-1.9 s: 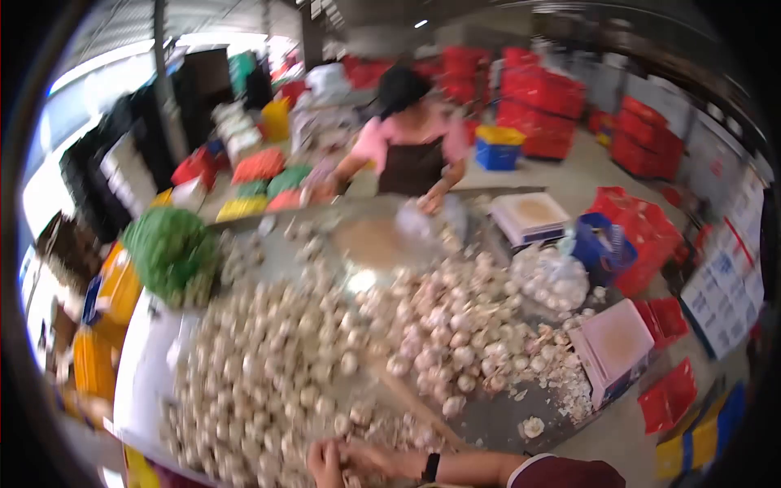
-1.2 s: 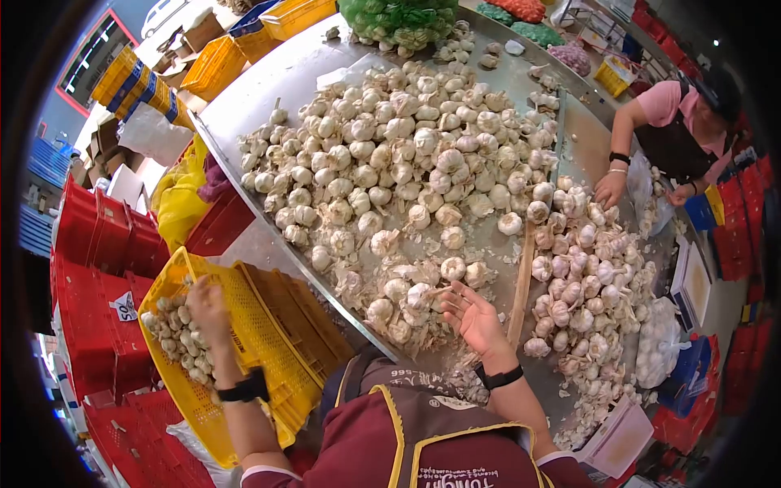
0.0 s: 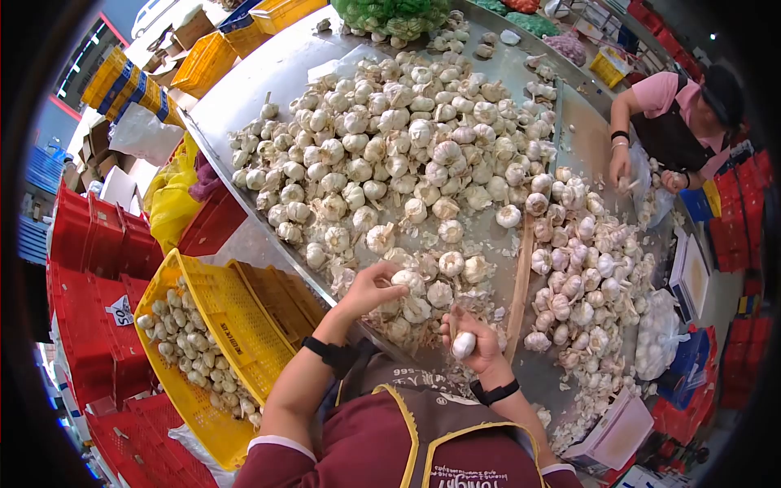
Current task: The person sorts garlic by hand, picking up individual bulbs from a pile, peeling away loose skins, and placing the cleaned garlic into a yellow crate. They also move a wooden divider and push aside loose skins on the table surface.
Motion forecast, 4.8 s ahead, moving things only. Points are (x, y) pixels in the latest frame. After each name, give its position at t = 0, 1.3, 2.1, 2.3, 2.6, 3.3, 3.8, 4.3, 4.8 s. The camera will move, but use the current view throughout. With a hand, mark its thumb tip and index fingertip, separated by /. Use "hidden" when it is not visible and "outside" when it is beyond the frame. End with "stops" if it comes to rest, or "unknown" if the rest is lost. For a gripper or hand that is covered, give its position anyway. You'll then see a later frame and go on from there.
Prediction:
white garlic bulb: (464, 345) (436, 342) (456, 346) (444, 327) (420, 316) (454, 303) (483, 321) (614, 320) hidden
white garlic bulb: (406, 283) (365, 310) (430, 328) (421, 311) (409, 294) (422, 284) (539, 292) (620, 294) hidden
white garlic bulb: hidden hidden (388, 187) (413, 235) (409, 252) hidden hidden hidden hidden
white garlic bulb: hidden hidden hidden hidden hidden (395, 173) (485, 302) hidden hidden
left hand: (401, 290)/(399, 272) (352, 284)/(370, 288) (391, 196)/(383, 190) (411, 242)/(416, 235) (404, 226)/(402, 217) (396, 180)/(402, 168) (465, 331)/(485, 300) (466, 372)/(481, 351) (485, 385)/(496, 363)
right hand: (463, 319)/(454, 309) (435, 303)/(396, 299) (454, 315)/(432, 306) (461, 284)/(423, 290) (430, 276)/(395, 286) (481, 266)/(437, 265) (509, 290)/(485, 279) (631, 324)/(618, 292) (540, 324)/(557, 299)

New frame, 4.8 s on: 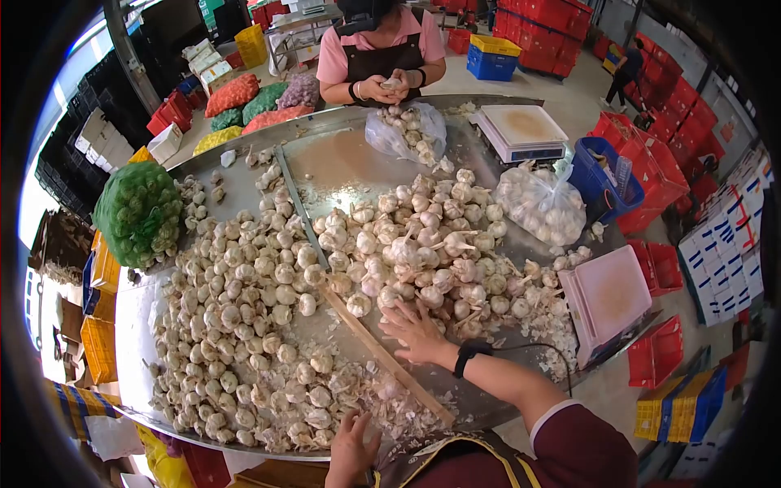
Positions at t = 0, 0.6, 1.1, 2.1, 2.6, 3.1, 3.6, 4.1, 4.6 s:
garlic bulb with long stem: hidden hidden hidden hidden (518, 264) (518, 290) (497, 328) (447, 368) (421, 389)
left hand: (379, 436)/(369, 416) (375, 432)/(366, 419) (386, 425)/(378, 405) (410, 445)/(398, 429) (410, 446)/(399, 433) (414, 441)/(405, 427) (413, 444)/(402, 430) (427, 418)/(423, 403) (424, 408)/(410, 381)
right hand: (396, 348)/(382, 322) (413, 265)/(410, 234) (513, 330)/(524, 311) (509, 282)/(513, 269) (514, 272)/(521, 254) (527, 294)/(512, 274) (495, 322)/(488, 312) (450, 344)/(436, 356) (436, 398)/(409, 366)

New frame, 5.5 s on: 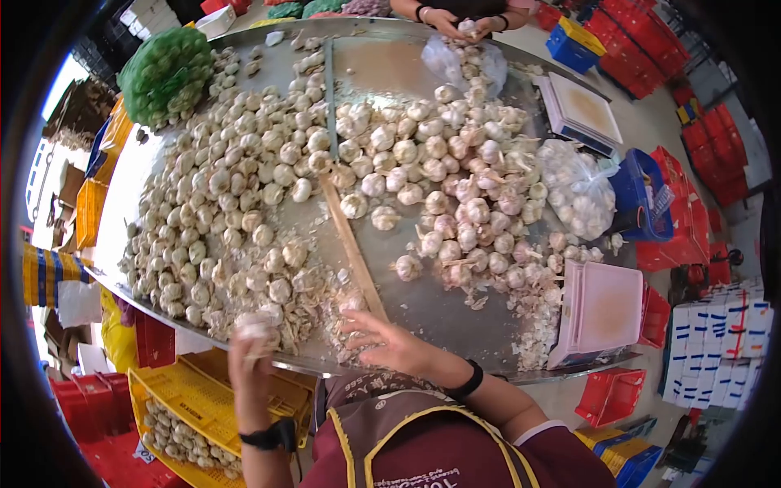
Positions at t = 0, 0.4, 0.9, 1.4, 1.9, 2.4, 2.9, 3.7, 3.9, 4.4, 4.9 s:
white garlic bulb: hidden hidden hidden hidden hidden hidden (207, 272) (179, 330) (153, 412) hidden hidden
pinkish garlic bulb: hidden hidden hidden hidden hidden hidden (264, 289) (245, 284) (245, 277) (246, 314) (231, 327)
left hand: (248, 342)/(249, 322) (158, 423)/(157, 415) (191, 363)/(193, 353) (221, 346)/(224, 341) (231, 348)/(234, 343) (224, 324)/(225, 319) (213, 286)/(208, 271) (186, 338)/(171, 322) (163, 406)/(151, 407) (192, 301)/(185, 289) (195, 287)/(201, 277)
right hand: (365, 357)/(351, 306) (465, 246)/(475, 233) (464, 244)/(475, 224) (497, 238)/(486, 224) (539, 216)/(507, 199) (372, 277)/(365, 273) (273, 292)/(274, 287) (249, 293)/(239, 270) (244, 284)/(245, 271) (239, 298)/(240, 300) (223, 291)/(219, 306)

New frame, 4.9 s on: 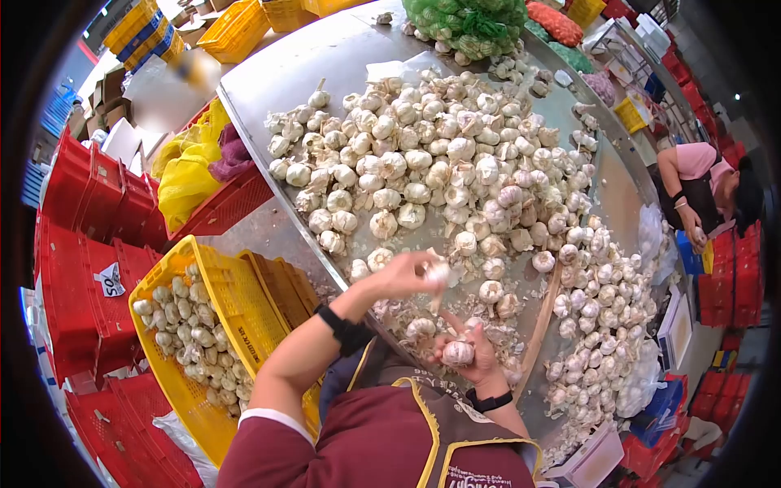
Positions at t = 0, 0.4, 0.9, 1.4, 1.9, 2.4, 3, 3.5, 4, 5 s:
pinkish garlic bulb: (459, 355) (453, 356) (457, 348) (449, 348) (459, 357) (455, 345) (451, 346) (461, 343) (456, 326) hidden
white garlic bulb: (437, 273) (439, 319) (445, 322) (435, 324) (449, 333) (444, 321) (440, 321) (457, 313) (452, 296) hidden
white garlic bulb: (411, 216) (411, 209) (375, 215) hidden hidden hidden hidden hidden hidden hidden
white garlic bulb: hidden hidden (396, 209) (396, 209) (401, 207) (305, 254) hidden hidden hidden hidden
flaky garlic bulb: hidden hidden hidden hidden hidden hidden hidden (377, 185) (386, 202) hidden
left hand: (441, 284)/(437, 268) (419, 224)/(414, 209) (377, 225)/(370, 205) (235, 268)/(223, 256) (406, 220)/(401, 195) (287, 225)/(307, 225) (213, 255)/(213, 248) (383, 192)/(366, 182) (388, 201)/(392, 195) (364, 145)/(354, 139)
right hand: (481, 321)/(444, 317) (460, 318)/(426, 308) (464, 313)/(439, 304) (453, 314)/(431, 308) (466, 325)/(446, 317) (462, 313)/(441, 305) (457, 312)/(435, 305) (475, 307)/(448, 300) (474, 285)/(441, 280) (615, 310)/(598, 281)

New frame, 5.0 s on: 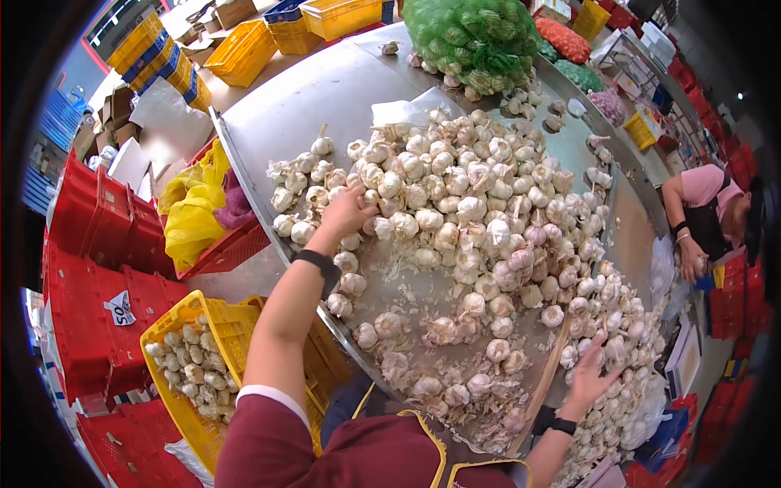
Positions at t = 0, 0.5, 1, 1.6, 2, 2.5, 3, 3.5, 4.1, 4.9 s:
white garlic bulb: (365, 199) (435, 333) (445, 381) (431, 393) (439, 406) (439, 407) (439, 410) (432, 417) (469, 417) (513, 414)
white garlic bulb: hidden hidden (350, 243) (373, 311) (425, 380) (417, 386) (413, 392) (405, 401) hidden hidden
pinkish garlic bulb: hidden hidden hidden (376, 274) (383, 273) (428, 323) (441, 386) (430, 393) hidden hidden
left hand: (370, 204)/(359, 196) (417, 313)/(422, 289) (355, 251)/(352, 233) (375, 300)/(387, 303) (404, 291)/(388, 279) (431, 340)/(435, 315) (381, 250)/(382, 234) (374, 304)/(387, 287) (408, 420)/(401, 413) (429, 434)/(430, 420)
right hand: (620, 367)/(606, 338) (456, 326)/(436, 321) (453, 374)/(436, 345) (451, 355)/(411, 356) (444, 367)/(416, 362) (459, 368)/(421, 365) (464, 363)/(427, 383) (444, 375)/(414, 391) (377, 407)/(352, 421) (546, 387)/(523, 382)

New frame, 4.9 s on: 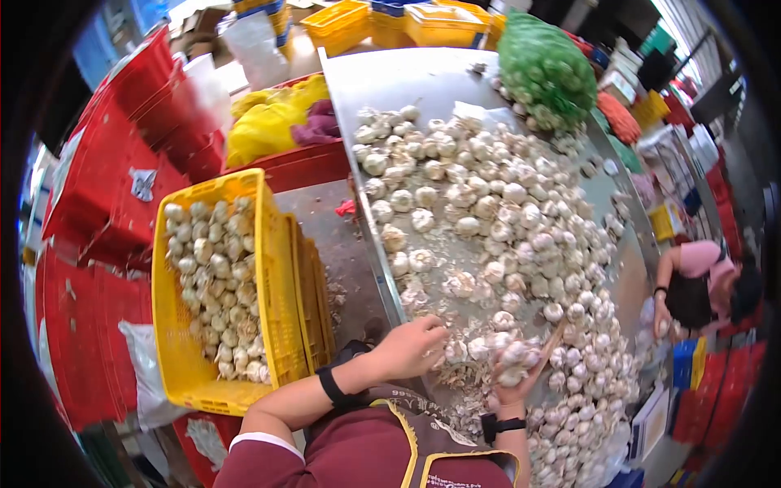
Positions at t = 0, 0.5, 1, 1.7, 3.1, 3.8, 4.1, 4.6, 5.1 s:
white garlic bulb: hidden hidden (413, 213) (450, 253) (455, 302) (467, 321) (459, 323) (454, 326) (455, 336)
white garlic bulb: hidden hidden hidden hidden hidden (441, 202) (465, 287) (460, 301) (462, 308)
left hand: (442, 351)/(448, 335) (383, 215)/(383, 206) (414, 228)/(410, 206) (455, 250)/(459, 245) (472, 285)/(470, 283) (447, 211)/(436, 201) (462, 260)/(466, 254) (395, 180)/(383, 166) (395, 168)/(388, 159)
right hand: (545, 354)/(527, 341) (579, 373)/(573, 356) (517, 334)/(509, 324) (473, 310)/(455, 301) (463, 295)/(448, 297) (485, 309)/(476, 298) (481, 297)/(458, 288) (477, 302)/(457, 288) (477, 313)/(458, 297)

